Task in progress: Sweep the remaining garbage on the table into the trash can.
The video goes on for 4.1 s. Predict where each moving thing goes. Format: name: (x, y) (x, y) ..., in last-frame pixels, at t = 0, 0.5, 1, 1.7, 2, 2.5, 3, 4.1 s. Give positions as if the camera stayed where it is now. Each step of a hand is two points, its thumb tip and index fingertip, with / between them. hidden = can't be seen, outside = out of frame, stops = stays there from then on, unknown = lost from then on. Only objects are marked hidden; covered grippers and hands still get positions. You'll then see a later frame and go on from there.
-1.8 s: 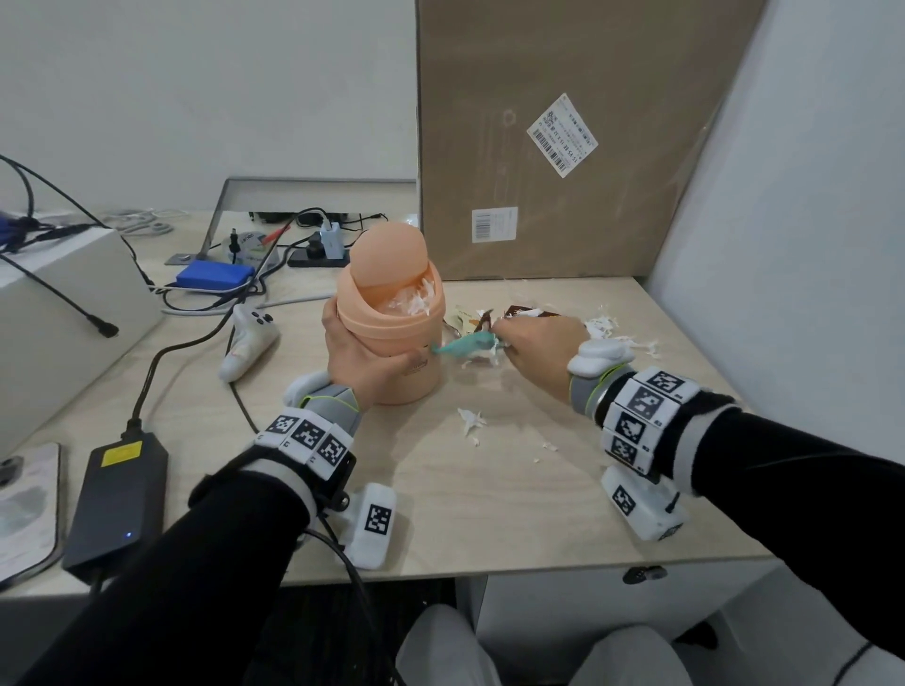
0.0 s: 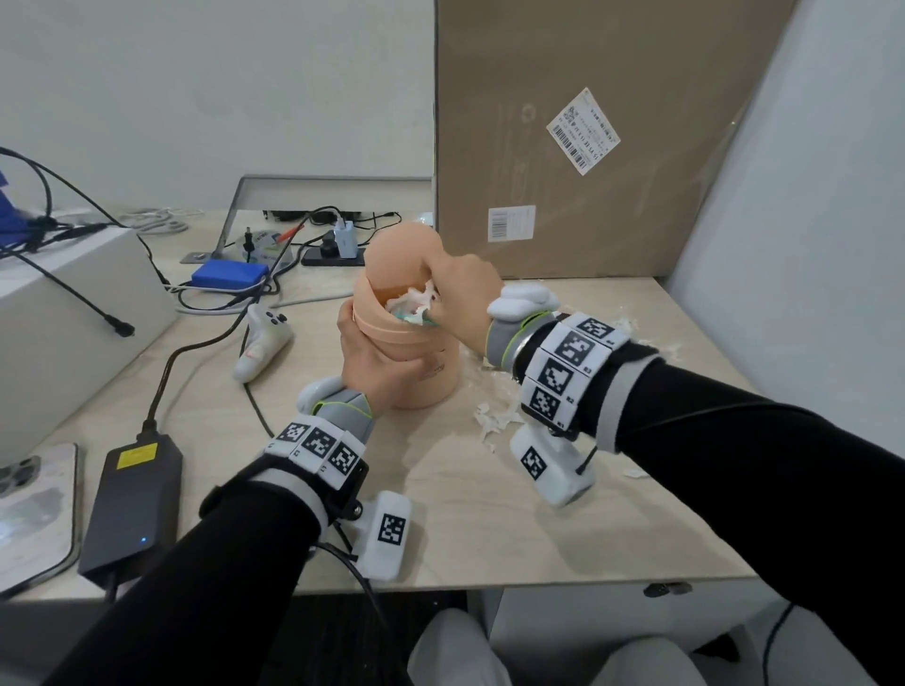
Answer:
peach mini trash can: (407, 322) (408, 323) (409, 323) (394, 298) (395, 299) (398, 313) stops
white paper scraps: (641, 348) (641, 348) (641, 348) (641, 348) (636, 371) (593, 380) (545, 394) (501, 423)

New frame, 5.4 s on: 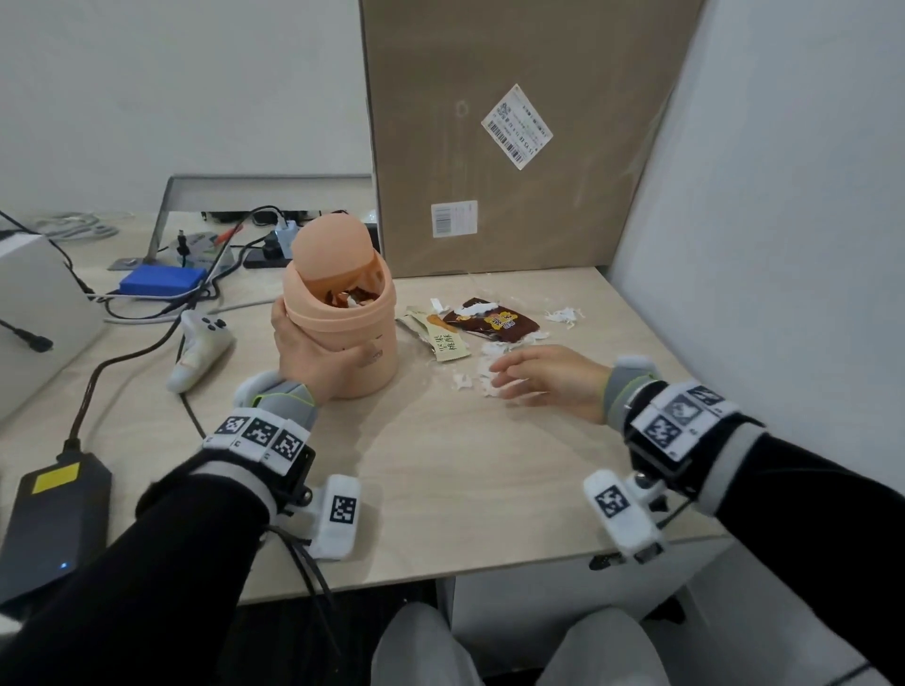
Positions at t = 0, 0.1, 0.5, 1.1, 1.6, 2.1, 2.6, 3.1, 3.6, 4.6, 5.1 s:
peach mini trash can: (341, 311) (342, 311) (343, 297) (346, 294) (347, 294) (347, 292) (366, 304) (363, 305) (365, 304) stops
brown snack wrapper: (491, 320) (491, 320) (491, 320) (491, 320) (479, 325) (487, 302) (405, 210) (353, 269) hidden hidden (343, 260)
left hand: (378, 342)/(287, 292) (381, 342)/(289, 291) (378, 329)/(292, 281) (379, 326)/(297, 275) (377, 326)/(300, 277) (381, 324)/(302, 277) (397, 335)/(317, 282) stops
right hand: (509, 376)/(493, 375) (543, 358)/(529, 361) (560, 319)/(572, 302) (516, 289)/(530, 294) (471, 349)/(473, 313) (496, 322)/(509, 331) (424, 229)/(438, 244) (374, 273)/(375, 289) (362, 286)/(384, 307) unknown

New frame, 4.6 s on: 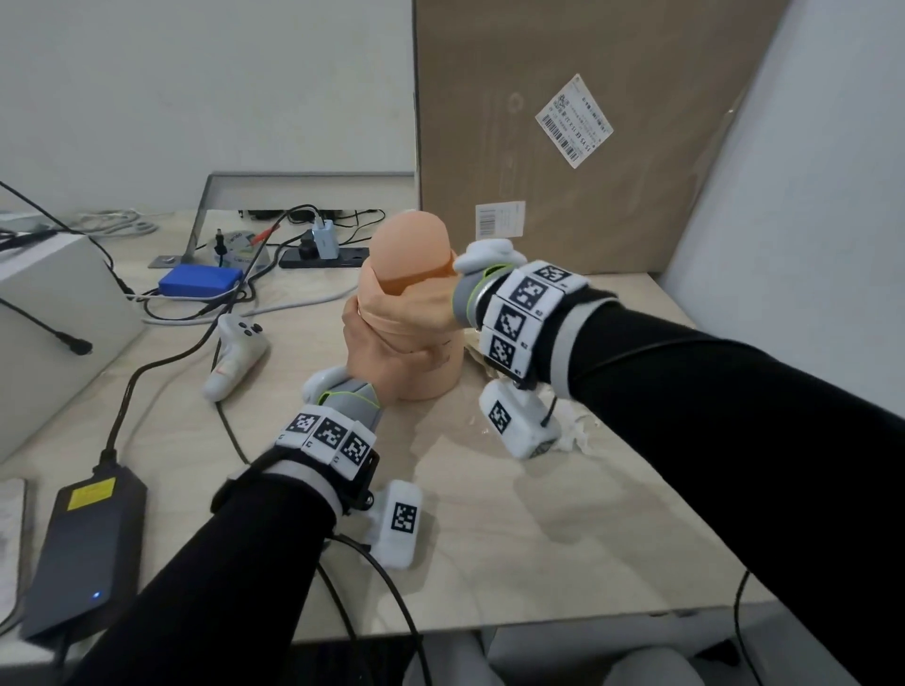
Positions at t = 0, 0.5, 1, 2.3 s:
peach mini trash can: (412, 313) (414, 313) (413, 312) (379, 298)

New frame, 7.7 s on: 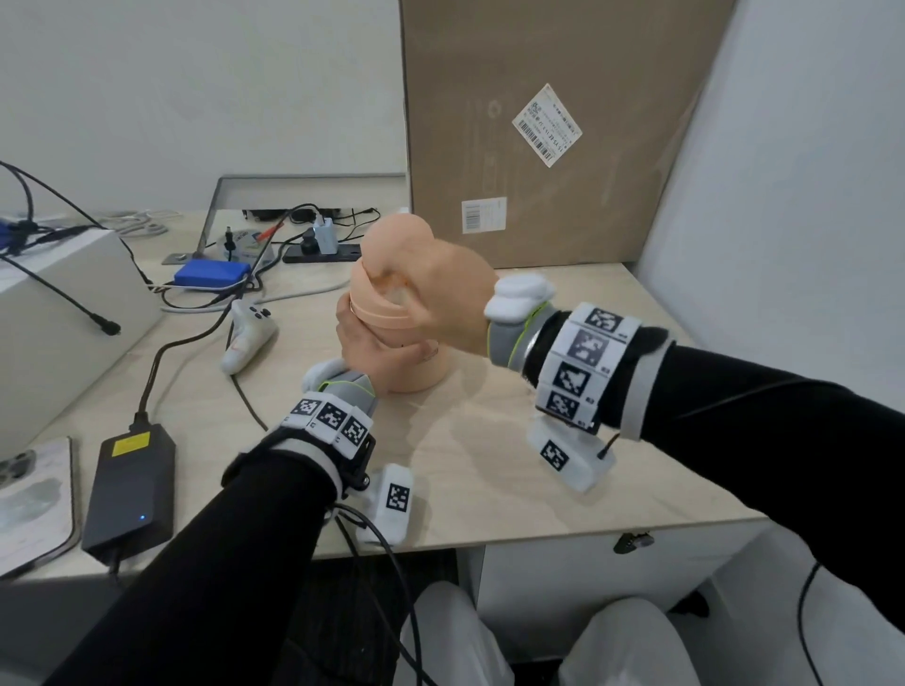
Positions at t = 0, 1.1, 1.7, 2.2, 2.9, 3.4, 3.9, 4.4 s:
peach mini trash can: (400, 308) (422, 303) (411, 304) (393, 302) (401, 301) stops
white paper scraps: hidden (546, 384) (568, 381) (538, 347) (554, 329) (554, 344) (554, 354) (554, 354)
left hand: (436, 343)/(354, 293) (457, 340)/(360, 295) (441, 339)/(365, 295) (425, 337)/(352, 298) stops
right hand: (393, 282)/(392, 283) (446, 263)/(434, 276) (571, 429)/(564, 446) (552, 343)/(539, 342) (510, 366)/(506, 360) (531, 400)/(533, 389) (522, 319)/(532, 304) (622, 329)/(628, 334)

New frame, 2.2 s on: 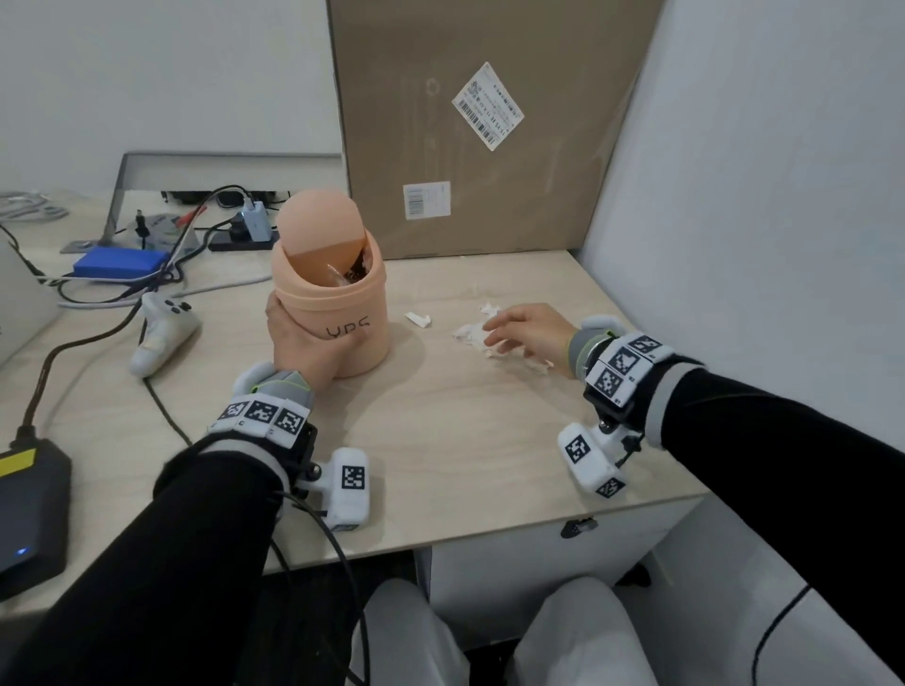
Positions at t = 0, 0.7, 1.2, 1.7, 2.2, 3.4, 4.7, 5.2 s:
white paper scraps: (484, 335) (501, 317) (500, 332) (501, 342) (501, 342) (480, 339) (361, 279) (361, 279)
right hand: (499, 331)/(485, 331) (456, 356)/(453, 350) (477, 390)/(481, 378) (469, 307)/(480, 291) (567, 316)/(574, 320) (489, 331)/(494, 331) (362, 261)/(368, 240) unknown

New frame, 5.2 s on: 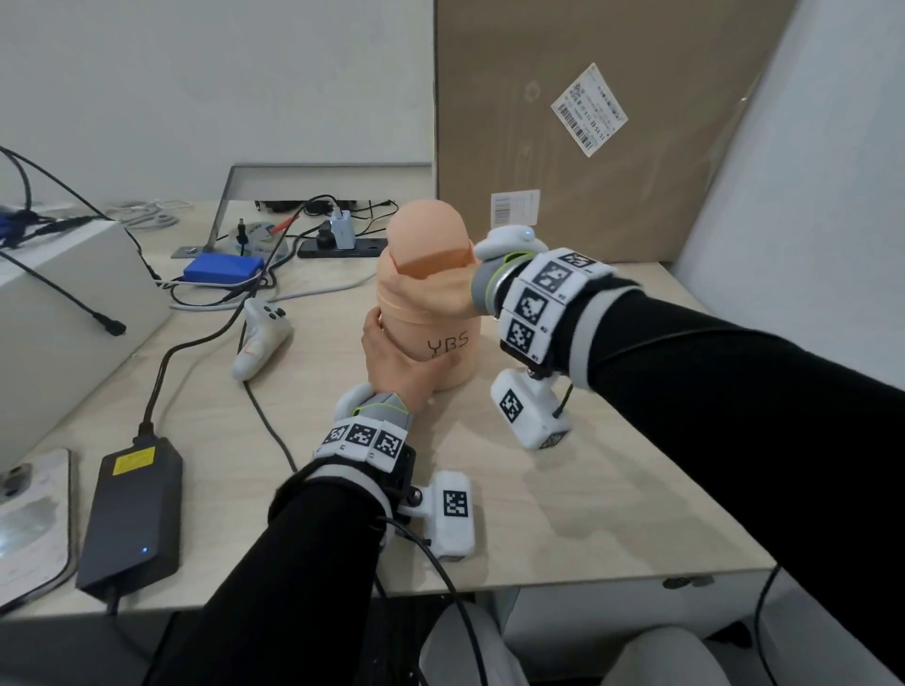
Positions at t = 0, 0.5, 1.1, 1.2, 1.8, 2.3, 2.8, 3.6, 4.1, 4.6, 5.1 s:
peach mini trash can: (433, 303) (437, 302) (447, 302) (448, 301) (443, 301) (444, 301) (447, 299) (443, 303) (445, 302) (518, 279) (650, 237)

